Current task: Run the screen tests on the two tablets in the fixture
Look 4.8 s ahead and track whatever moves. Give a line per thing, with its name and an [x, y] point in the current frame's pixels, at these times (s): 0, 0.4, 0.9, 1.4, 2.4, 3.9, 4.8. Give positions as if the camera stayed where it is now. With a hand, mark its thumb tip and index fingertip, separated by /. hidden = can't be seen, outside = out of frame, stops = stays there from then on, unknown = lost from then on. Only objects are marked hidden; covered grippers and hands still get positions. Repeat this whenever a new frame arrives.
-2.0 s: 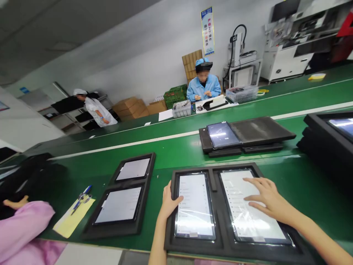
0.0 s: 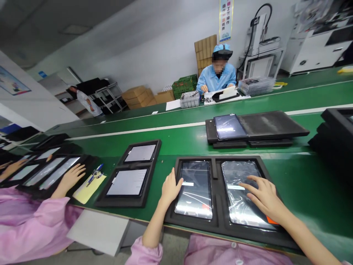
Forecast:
left hand: [181, 178]/[173, 168] [198, 164]/[201, 159] [201, 166]/[203, 163] [199, 165]/[200, 162] [206, 157]/[208, 160] [199, 154]/[202, 154] [208, 172]/[208, 162]
right hand: [249, 193]/[239, 186] [244, 192]/[237, 187] [244, 161]/[239, 158] [246, 161]/[239, 159] [254, 158]/[247, 160] unknown

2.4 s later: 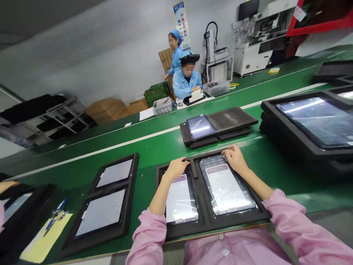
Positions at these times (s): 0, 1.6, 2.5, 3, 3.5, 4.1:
left hand: [186, 162]/[188, 164] [178, 161]/[182, 159] [190, 176]/[188, 166] [189, 173]/[190, 167] [190, 173]/[190, 166] [166, 187]/[168, 169]

